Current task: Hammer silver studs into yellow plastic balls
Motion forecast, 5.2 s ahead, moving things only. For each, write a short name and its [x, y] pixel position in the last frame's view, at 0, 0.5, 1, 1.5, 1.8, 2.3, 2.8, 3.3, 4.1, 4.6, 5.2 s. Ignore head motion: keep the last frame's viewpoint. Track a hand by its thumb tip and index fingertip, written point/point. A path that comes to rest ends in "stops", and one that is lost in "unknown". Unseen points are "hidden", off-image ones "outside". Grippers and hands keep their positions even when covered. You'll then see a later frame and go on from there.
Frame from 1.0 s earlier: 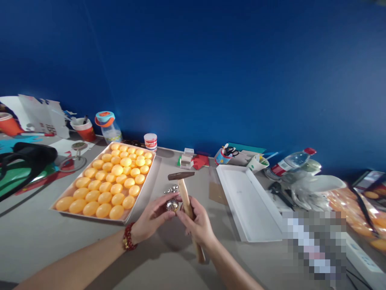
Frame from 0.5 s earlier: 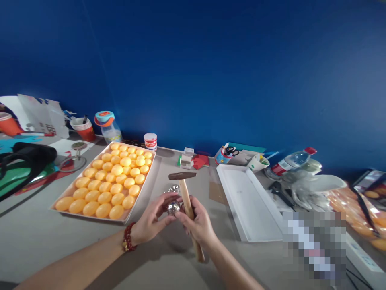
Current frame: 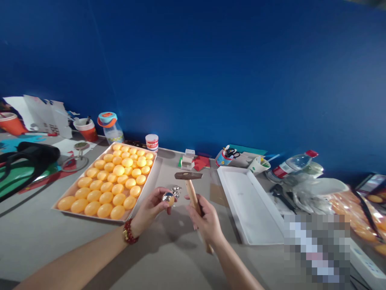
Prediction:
hammer with wooden handle: [197, 206] [203, 194] [208, 197] [211, 204] stops
yellow ball with silver studs: [168, 199] [169, 197] [169, 197] [169, 197] [170, 197] [173, 204] [169, 195] [166, 191] [168, 196] [169, 198] [167, 195]
left hand: [169, 202]/[171, 194] [168, 197]/[170, 191] [166, 195]/[171, 190] [170, 202]/[174, 190] [171, 203]/[175, 190] [174, 209]/[179, 196] [173, 198]/[173, 190] [168, 192]/[169, 186] [171, 199]/[173, 191] [172, 200]/[175, 192] [168, 195]/[171, 189]
right hand: [188, 204]/[186, 198] [202, 195]/[200, 187] [206, 195]/[203, 189] [187, 194]/[183, 191] [184, 188]/[182, 189] [190, 202]/[193, 200] [180, 227]/[179, 221] outside/[126, 253] [134, 260]/[123, 263] [165, 231]/[160, 234] [172, 207]/[175, 206]

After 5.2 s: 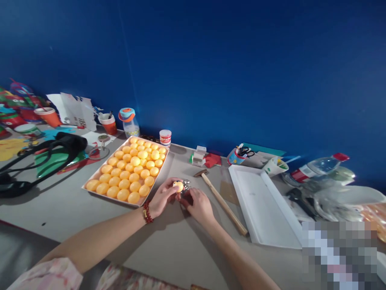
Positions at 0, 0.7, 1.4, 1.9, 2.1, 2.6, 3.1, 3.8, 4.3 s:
yellow ball with silver studs: [179, 186] [185, 193] stops
left hand: [180, 186]/[182, 182] [187, 199]/[189, 184] [189, 201]/[192, 189] stops
right hand: [182, 199]/[186, 198] [198, 191]/[196, 197] [194, 197]/[193, 201] stops

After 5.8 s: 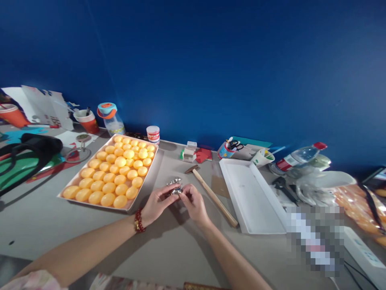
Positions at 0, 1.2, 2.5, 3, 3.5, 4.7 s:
hammer with wooden handle: [212, 193] [209, 190] [194, 193] [195, 193] [199, 192] [214, 190]
yellow ball with silver studs: [177, 193] [173, 187] [166, 183] [167, 183] [167, 181] [167, 195]
left hand: [177, 195]/[181, 186] [174, 188]/[176, 180] [167, 183]/[169, 174] [168, 184]/[170, 173] [166, 182]/[169, 173] [170, 199]/[175, 193]
right hand: [182, 192]/[184, 198] [202, 187]/[202, 183] [197, 199]/[192, 193] [196, 199]/[192, 193] [198, 198]/[194, 192] [214, 190]/[212, 185]

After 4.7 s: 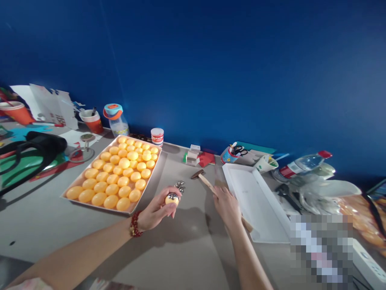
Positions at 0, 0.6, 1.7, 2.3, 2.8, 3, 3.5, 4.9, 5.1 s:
yellow ball with silver studs: [172, 200] [174, 205] [177, 207] [178, 205] [178, 206] [178, 206] [178, 202] stops
left hand: [175, 204]/[179, 198] [182, 216]/[181, 202] [181, 207]/[184, 208] [183, 208]/[188, 200] [181, 208]/[185, 200] [181, 207]/[186, 201] [180, 207]/[184, 194] [179, 203]/[186, 191] [179, 204]/[186, 191]
right hand: [217, 195]/[215, 191] [198, 198]/[195, 187] [182, 216]/[180, 200] [183, 214]/[181, 201] [181, 213]/[181, 201] [181, 214]/[180, 201] [184, 212]/[182, 199] stops

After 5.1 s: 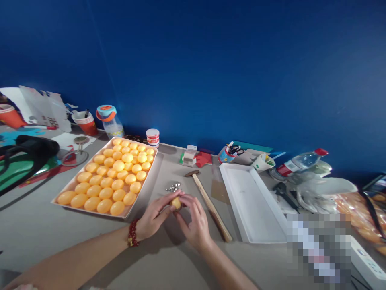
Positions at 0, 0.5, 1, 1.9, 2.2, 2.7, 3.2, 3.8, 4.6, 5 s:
yellow ball with silver studs: [176, 204] [176, 204] [176, 204] [175, 205] [175, 208] [160, 190] [165, 199] [170, 198] [172, 196] [172, 195]
left hand: [174, 207]/[181, 192] [175, 205]/[184, 193] [173, 200]/[180, 192] [170, 195]/[182, 195] [172, 200]/[180, 196] [162, 184]/[164, 190] [164, 188]/[171, 197] [169, 194]/[173, 193] [175, 201]/[177, 189] [173, 198]/[176, 188]
right hand: [180, 213]/[178, 200] [180, 213]/[178, 202] [180, 212]/[179, 199] [176, 212]/[177, 200] [174, 215]/[176, 202] [191, 195]/[187, 195] [182, 192]/[180, 194] [181, 193]/[184, 193] [184, 192]/[186, 191] [182, 195]/[183, 193]

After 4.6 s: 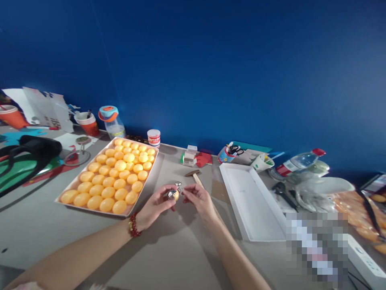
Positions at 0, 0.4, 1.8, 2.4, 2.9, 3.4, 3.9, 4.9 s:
hammer with wooden handle: [210, 202] [210, 202] [210, 202] [210, 202] [210, 202] [210, 202] [210, 202] [199, 196]
yellow ball with silver studs: [173, 195] [173, 194] [174, 195] [173, 195] [173, 195] [174, 195] [174, 193] [167, 189]
left hand: [176, 200]/[178, 188] [175, 197]/[177, 187] [175, 200]/[178, 187] [175, 200]/[178, 187] [176, 200]/[179, 187] [176, 200]/[179, 187] [175, 198]/[178, 185] [170, 194]/[171, 184]
right hand: [185, 191]/[187, 190] [183, 193]/[184, 193] [181, 196]/[183, 199] [181, 195]/[180, 198] [180, 196]/[180, 198] [179, 197]/[181, 199] [188, 189]/[185, 192] [196, 198]/[191, 196]

